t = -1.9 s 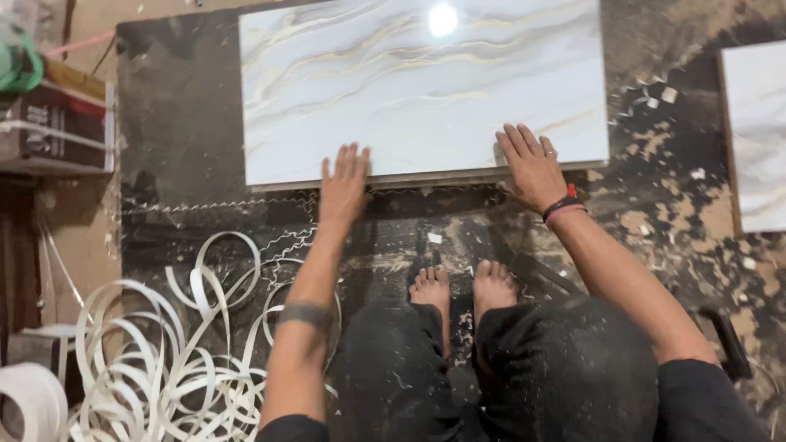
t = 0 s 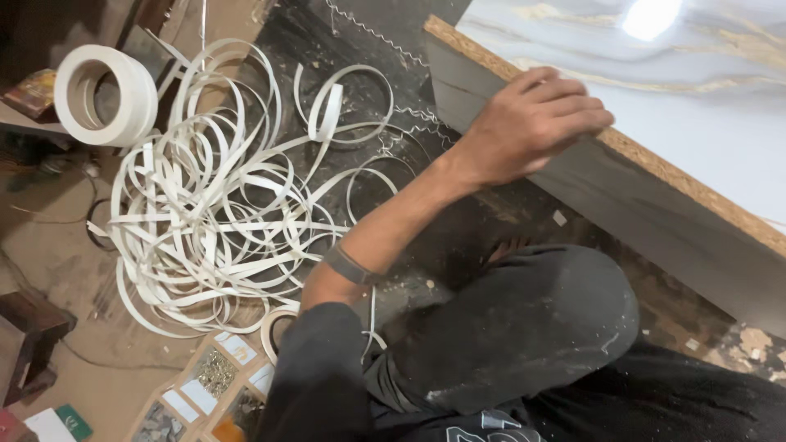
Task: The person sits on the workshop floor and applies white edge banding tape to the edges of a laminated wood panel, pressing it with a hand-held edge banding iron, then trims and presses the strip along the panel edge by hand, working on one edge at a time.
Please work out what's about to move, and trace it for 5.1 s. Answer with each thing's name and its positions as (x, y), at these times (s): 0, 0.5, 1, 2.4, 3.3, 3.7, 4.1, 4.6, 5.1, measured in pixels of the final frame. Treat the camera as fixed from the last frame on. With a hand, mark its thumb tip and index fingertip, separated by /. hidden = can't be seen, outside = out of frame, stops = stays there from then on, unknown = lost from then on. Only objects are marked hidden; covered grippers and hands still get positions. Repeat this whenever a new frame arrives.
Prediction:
white marble-pattern laminated panel: (626, 203) (622, 198) (620, 195) (690, 237) (664, 207) (656, 199) (694, 226) (661, 215) (659, 210)
white edge banding strip: (325, 117) (323, 120) (327, 90) outside (696, 189) (693, 184) (729, 216) (700, 196) (686, 186)
left hand: (574, 123)/(600, 110) (316, 131)/(320, 140) (317, 100)/(314, 100) (761, 247)/(767, 225) (487, 58)/(527, 20) outside outside outside outside

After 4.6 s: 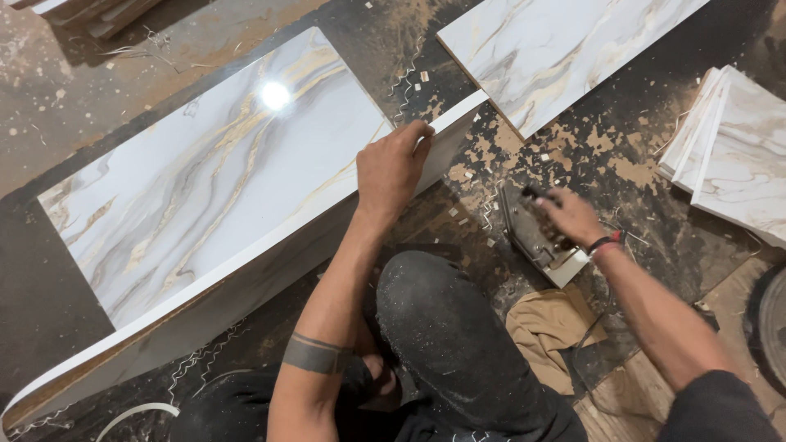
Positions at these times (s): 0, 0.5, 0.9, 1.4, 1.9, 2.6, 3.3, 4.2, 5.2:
white marble-pattern laminated panel: (258, 282) (260, 277) (252, 276) (260, 262) (271, 253) (231, 287) (239, 283) (210, 327) (126, 427)
white edge banding strip: (252, 255) (245, 258) (231, 259) (242, 244) (252, 239) (189, 286) (215, 274) outside outside
metal iron with black handle: (540, 231) (521, 87) (455, 105) (320, 180) (469, 81) (261, 230) (489, 83) (91, 360) (40, 398)
left hand: (429, 138)/(426, 135) (431, 138)/(428, 136) (403, 150)/(402, 145) (261, 250)/(257, 245) (262, 251)/(254, 246) (220, 280)/(211, 272) (206, 296)/(196, 288) (62, 397)/(41, 398) (48, 385)/(63, 380)
right hand: (539, 198)/(542, 198) (535, 31)/(534, 39) (448, 56)/(457, 46) (288, 143)/(308, 132) (468, 30)/(475, 26) (217, 204)/(229, 185) (492, 26)/(502, 35) (27, 341)/(48, 308) outside

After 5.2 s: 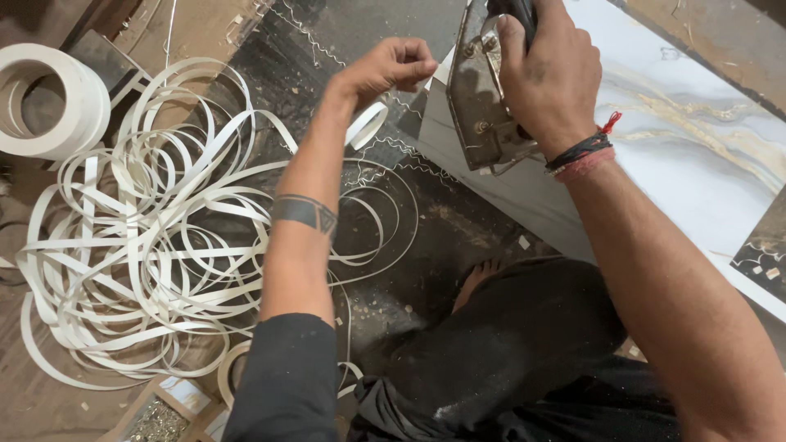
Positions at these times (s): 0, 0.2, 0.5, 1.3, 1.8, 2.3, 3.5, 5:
white marble-pattern laminated panel: (553, 209) (553, 209) (553, 209) (553, 209) (553, 209) (543, 197) (680, 248) (653, 243)
white edge banding strip: (430, 74) (433, 73) (431, 68) (419, 44) (645, 234) stops
metal iron with black handle: (491, 92) (485, 89) (480, 81) (479, 75) (479, 71) (478, 81) (675, 183) outside
left hand: (435, 66)/(428, 72) (440, 62)/(434, 74) (445, 58)/(436, 68) (422, 27)/(408, 41) (400, 116)/(399, 93) (459, 118)/(441, 71) (451, 116)/(435, 75) (417, 105)/(403, 87)
right hand: (507, 21)/(525, 7) (502, 13)/(523, 7) (501, 9)/outside (499, 4)/(527, 1) (500, 1)/outside (500, 15)/(528, 9) (673, 143)/(693, 131) outside

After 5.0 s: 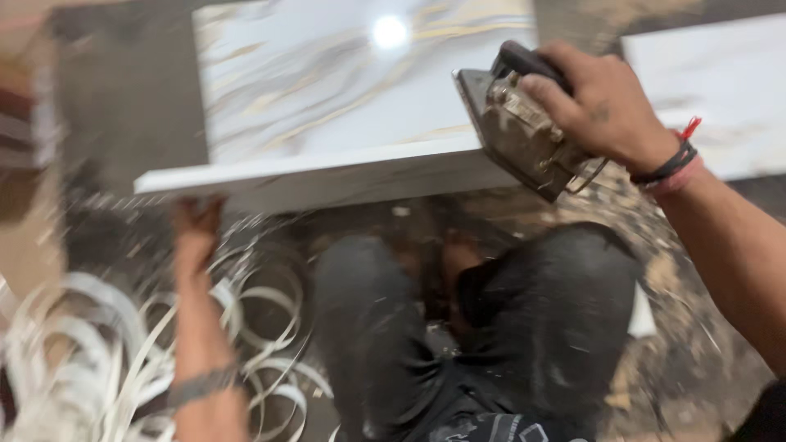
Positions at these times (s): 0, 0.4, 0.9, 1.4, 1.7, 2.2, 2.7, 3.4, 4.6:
white marble-pattern laminated panel: (411, 172) (375, 179) (424, 170) (428, 193) (458, 179) (464, 166) (426, 158) (432, 162) (442, 162)
metal iron with black handle: (522, 123) (190, 181) (313, 159) (729, 132) (691, 218) (633, 278) stops
left hand: (219, 191)/(199, 186) (231, 185)/(203, 171) (223, 194)/(171, 182) (367, 206)/(362, 183) (360, 185)/(348, 168) (358, 172)/(349, 153) (294, 129)/(280, 99) (518, 116)/(491, 65) (509, 169)/(524, 104)
right hand: (530, 83)/(535, 64) (155, 148)/(168, 123) (314, 123)/(321, 96) (749, 82)/(753, 90) (688, 192)/(698, 186) (697, 163)/(699, 157) (432, 115)/(431, 94) (565, 97)/(552, 108) (572, 104)/(564, 107)

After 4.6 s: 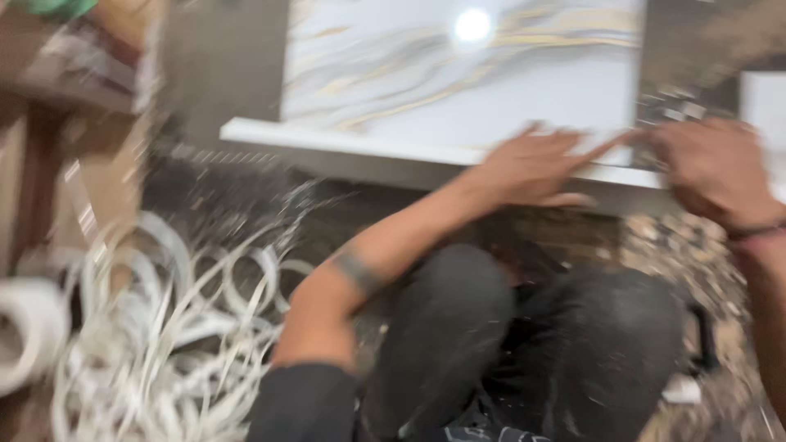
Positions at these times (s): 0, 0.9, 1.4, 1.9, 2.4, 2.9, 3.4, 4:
white marble-pattern laminated panel: (504, 178) (470, 171) (463, 175) (463, 176) (460, 173) (460, 173) (456, 174) (488, 180)
left hand: (576, 201)/(609, 136) (447, 178)/(448, 125) (447, 177)/(447, 127) (451, 177)/(447, 130) (449, 175)/(447, 132) (448, 176)/(446, 134) (438, 180)/(441, 141) (456, 183)/(456, 139)
right hand: (666, 145)/(655, 145) outside/(785, 207) outside outside outside outside/(771, 193) outside (547, 280)/(573, 263)

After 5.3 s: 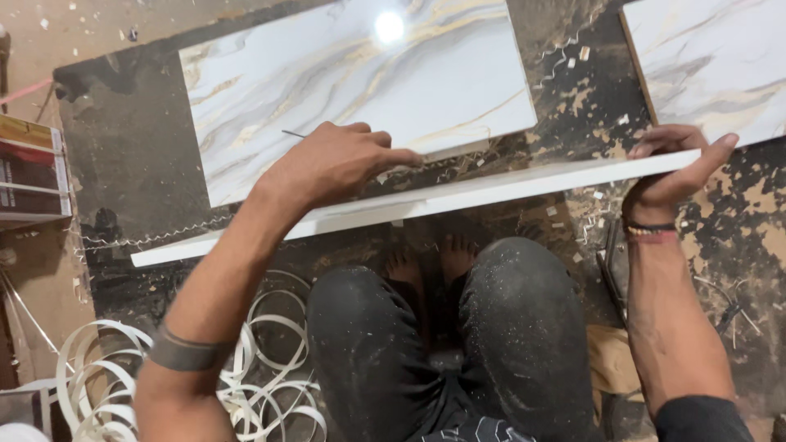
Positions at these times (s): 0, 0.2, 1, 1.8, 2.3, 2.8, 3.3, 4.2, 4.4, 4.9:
white marble-pattern laminated panel: (424, 199) (423, 192) (394, 203) (409, 178) (409, 193) (393, 199) (331, 212) (372, 187) (392, 185) (383, 202)
flat dark metal trimming blade: (344, 150) (351, 160) (619, 83) (333, 138) (505, 125) (384, 152) (286, 180) hidden hidden (655, 437)
left hand: (377, 160)/(424, 158) (378, 169)/(419, 175) (697, 121)/(696, 115) (348, 131)/(350, 109) (172, 210)/(162, 191) (164, 210)/(175, 206) (154, 218)/(143, 199) (279, 206)/(260, 187) (355, 193)/(336, 179) (170, 237)/(162, 222)
right hand: (737, 141)/(673, 130) (724, 133)/(661, 134) (711, 141)/(676, 118) (392, 152)/(379, 95) (503, 130)/(479, 127) (381, 166)/(367, 176) (309, 176)/(302, 186) (540, 188)/(540, 168) (500, 245)/(497, 224) (470, 189)/(461, 177)

